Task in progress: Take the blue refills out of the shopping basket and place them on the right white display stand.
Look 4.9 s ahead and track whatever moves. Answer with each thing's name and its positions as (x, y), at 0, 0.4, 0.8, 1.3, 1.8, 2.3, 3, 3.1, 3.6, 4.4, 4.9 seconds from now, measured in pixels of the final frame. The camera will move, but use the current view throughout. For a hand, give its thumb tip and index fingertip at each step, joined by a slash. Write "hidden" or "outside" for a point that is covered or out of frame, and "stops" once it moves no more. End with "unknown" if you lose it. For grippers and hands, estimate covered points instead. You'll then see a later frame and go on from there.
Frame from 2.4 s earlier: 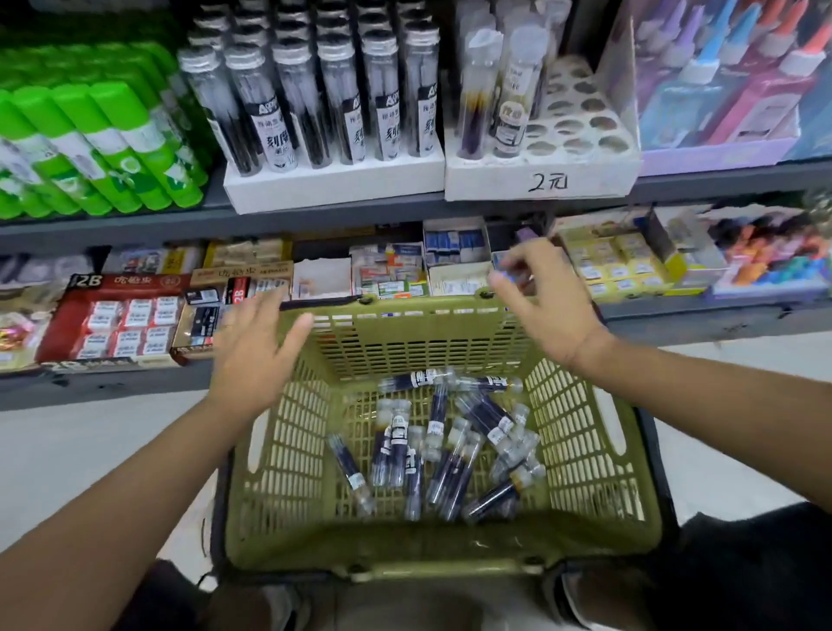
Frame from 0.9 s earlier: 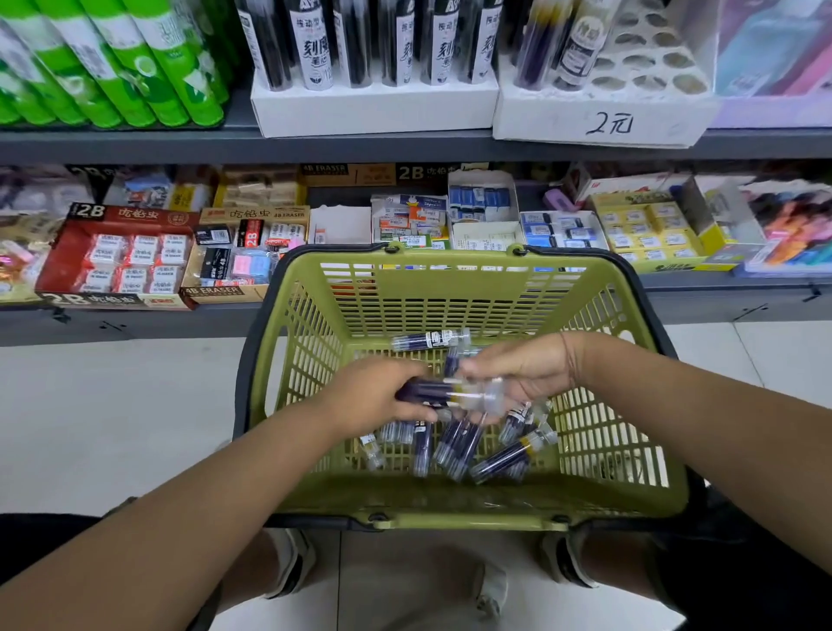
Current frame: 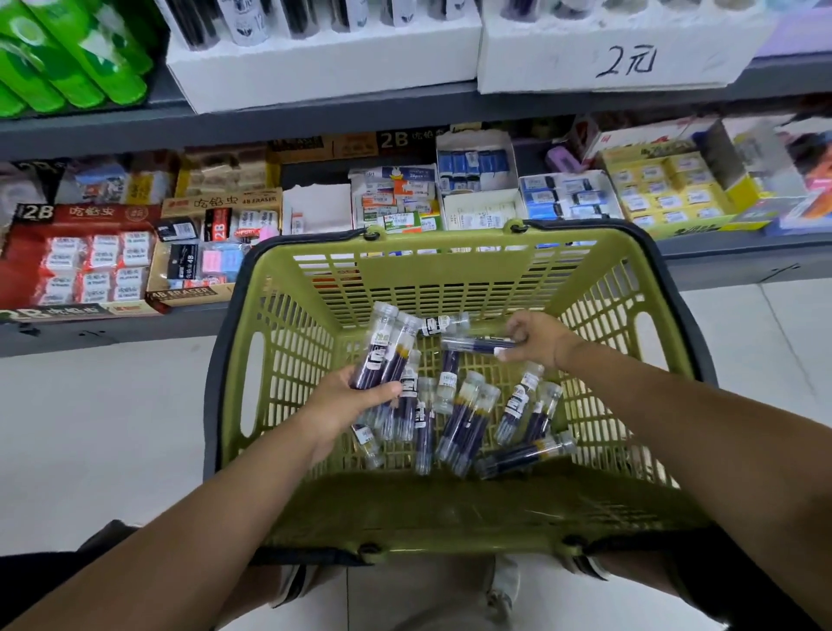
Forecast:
clear tube of blue refills: (478, 345) (547, 260) outside outside outside outside outside outside hidden hidden hidden
clear tube of blue refills: (398, 354) (449, 245) (593, 87) (590, 98) (590, 97) (586, 47) outside outside outside outside outside
clear tube of blue refills: (376, 347) (420, 233) (563, 72) (567, 84) (566, 78) (546, 56) (534, 31) (535, 33) (534, 34) (534, 25) outside
left hand: (403, 384)/(380, 363) (457, 288)/(441, 245) (570, 143)/(549, 6) (563, 146)/(566, 32) (566, 143)/(557, 34) (568, 127)/outside (558, 83)/(528, 49) (557, 85)/(526, 57) (558, 88)/(527, 61) (561, 75)/(527, 45) (646, 42)/(598, 41)
right hand: (498, 362)/(503, 344) (554, 250)/(553, 233) outside outside outside outside outside outside outside outside outside

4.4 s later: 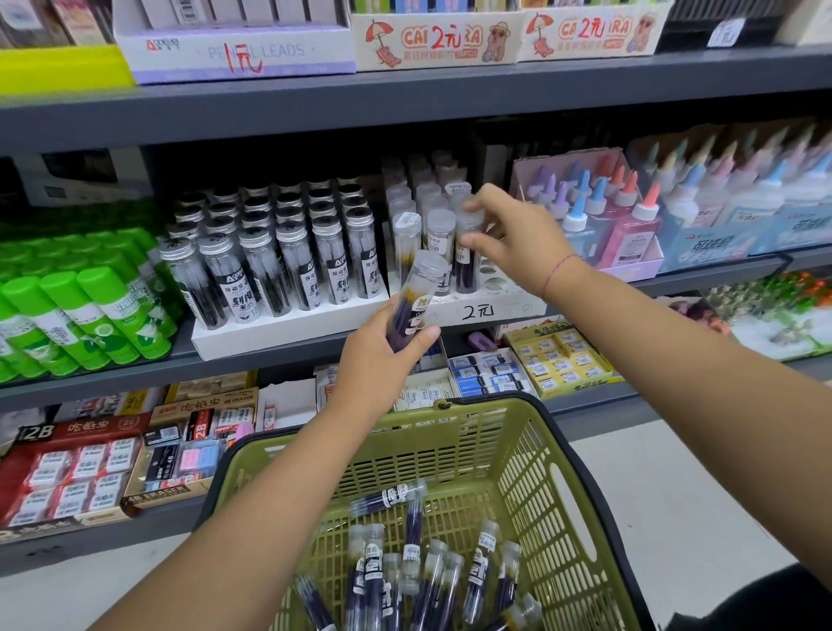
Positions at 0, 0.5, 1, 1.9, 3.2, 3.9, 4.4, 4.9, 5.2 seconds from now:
olive green shopping basket: (419, 536) (419, 536) (419, 536) (419, 536) (419, 536) (419, 536) (419, 536) (425, 562) (431, 561)
clear tube of blue refills: (416, 301) (444, 286) (538, 193) (476, 170) (474, 170) (469, 172) hidden hidden hidden
left hand: (434, 327)/(416, 306) (470, 314)/(450, 309) (451, 330)/(425, 291) (442, 324)/(422, 299) (443, 320)/(423, 297) (443, 322)/(425, 297) (398, 371)/(384, 333) (239, 487)/(218, 473) (235, 485)/(228, 502)
right hand: (462, 236)/(466, 213) (444, 274)/(442, 233) (535, 162)/(562, 137) (471, 140)/(480, 118) (464, 161)/(468, 138) (464, 152)/(463, 149) (537, 181)/(534, 195) (379, 556)/(411, 517) (371, 561)/(411, 539)

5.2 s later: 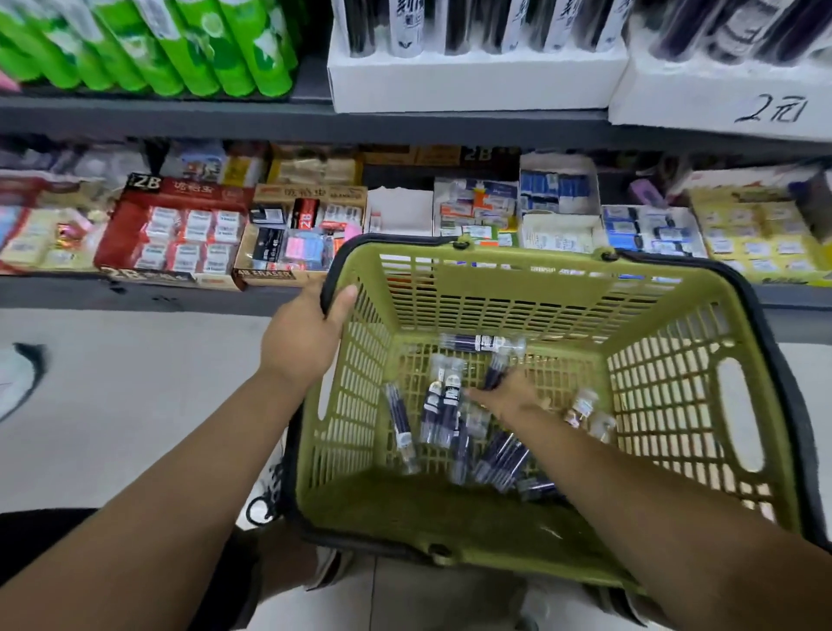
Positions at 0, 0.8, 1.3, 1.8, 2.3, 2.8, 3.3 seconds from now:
olive green shopping basket: (533, 410) (536, 408) (534, 408) (537, 406) (531, 406) (532, 407) (545, 391)
clear tube of blue refills: hidden hidden hidden hidden (441, 445) (412, 438) (433, 395)
clear tube of blue refills: hidden hidden hidden hidden (418, 433) (391, 422) (413, 372)
clear tube of blue refills: hidden hidden hidden hidden (398, 434) (374, 423) (388, 375)
left hand: (351, 283)/(338, 299) (355, 279)/(344, 302) (354, 279)/(343, 301) (352, 278)/(341, 306) (353, 280)/(341, 306) (352, 279)/(340, 306) (358, 278)/(330, 260)
right hand: (461, 390)/(501, 382) (423, 433)/(446, 415) (475, 386)/(477, 375) (409, 389)/(450, 371) (390, 436)/(429, 403) (362, 423)/(374, 417) (379, 383)/(405, 368)

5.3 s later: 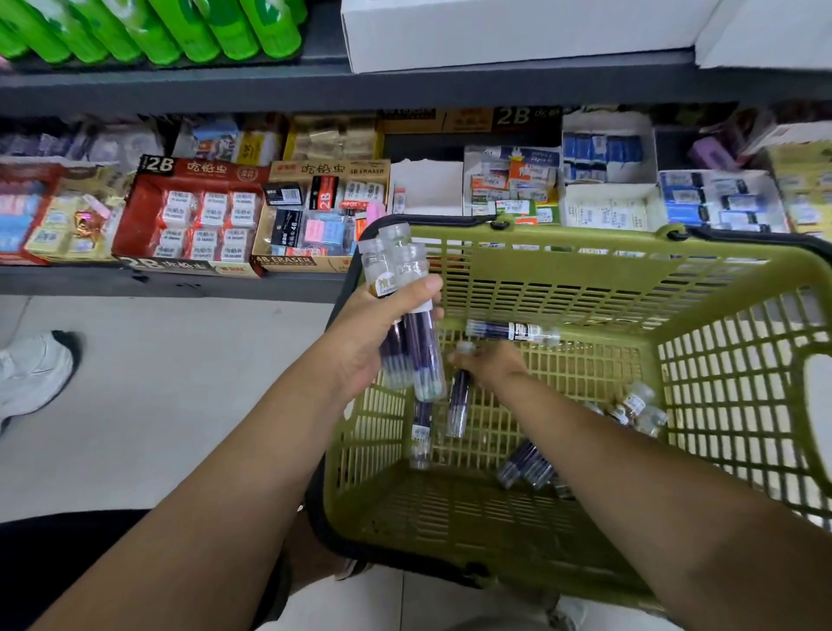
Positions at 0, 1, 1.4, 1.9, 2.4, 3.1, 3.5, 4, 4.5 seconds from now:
clear tube of blue refills: (460, 389) hidden outside outside outside hidden hidden hidden hidden
clear tube of blue refills: (421, 325) outside outside outside outside outside outside outside outside
clear tube of blue refills: (402, 297) outside outside outside outside outside outside outside outside
clear tube of blue refills: (386, 312) outside outside outside outside outside outside outside outside
left hand: (450, 288)/(439, 279) outside outside outside outside outside outside outside outside

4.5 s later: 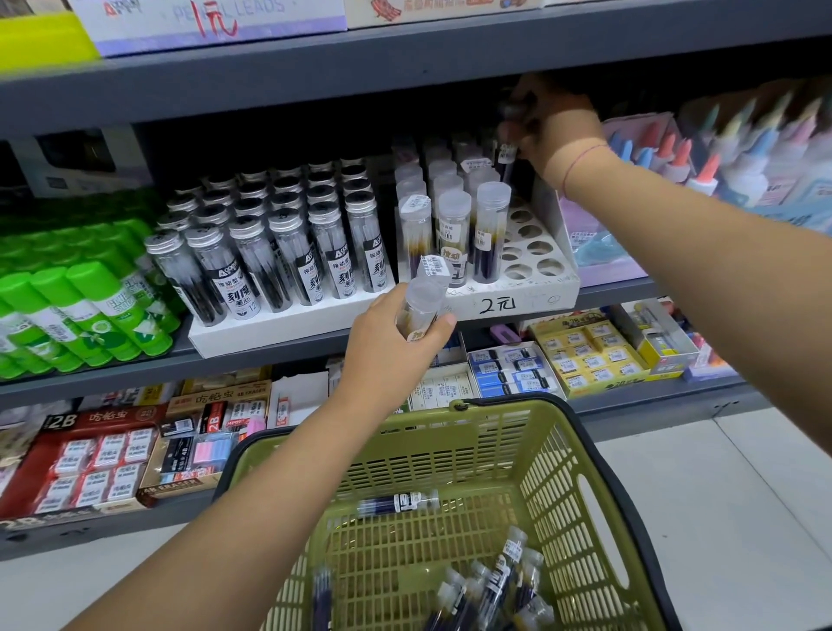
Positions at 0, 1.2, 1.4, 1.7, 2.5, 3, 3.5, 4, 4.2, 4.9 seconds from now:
clear tube of blue refills: (433, 276) (478, 343) (494, 337) (571, 176) (517, 185) (515, 179) (515, 179) (515, 179) (515, 179) hidden
clear tube of blue refills: (420, 310) (449, 320) (463, 313) (435, 310) (427, 312) (431, 299) (517, 262) (530, 198) (525, 204) (523, 218)
left hand: (449, 313)/(443, 295) (506, 327)/(506, 330) (518, 321)/(505, 317) (474, 309)/(450, 284) (464, 308)/(451, 293) (481, 297)/(449, 306) (500, 313)/(468, 269) (472, 328)/(450, 286) (471, 328)/(450, 286) (438, 351)/(415, 305)
right hand: (502, 126)/(509, 107) (482, 304)/(472, 255) (498, 292)/(490, 255) (572, 140)/(601, 114) (517, 164)/(524, 140) (534, 155)/(534, 156) (520, 219)/(519, 195) (531, 156)/(545, 133) (518, 173)/(529, 143) (534, 228)/(539, 201)

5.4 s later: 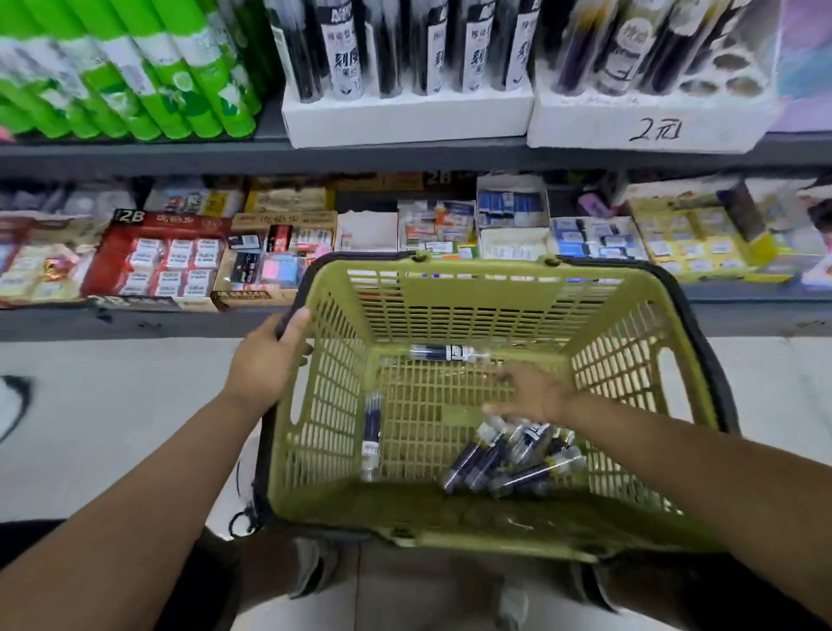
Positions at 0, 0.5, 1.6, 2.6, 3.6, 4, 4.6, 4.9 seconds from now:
olive green shopping basket: (487, 406) (492, 401) (500, 407) (506, 365) stops
clear tube of blue refills: (530, 440) (509, 420) (432, 435) (540, 206) outside outside outside outside
pair of clear tubes of blue refills: (478, 457) (478, 457) (421, 458) (481, 234) (603, 118) (598, 119) stops
left hand: (305, 311)/(298, 312) (300, 302)/(304, 320) (302, 300)/(301, 320) (535, 262)/(492, 194) (659, 160)/(633, 108) (656, 162)/(633, 108) (660, 163)/(632, 110) (657, 165)/(631, 115)
right hand: (479, 411)/(492, 374) (483, 409)/(534, 388) (401, 462)/(416, 440) (496, 197)/(466, 203) outside outside outside outside

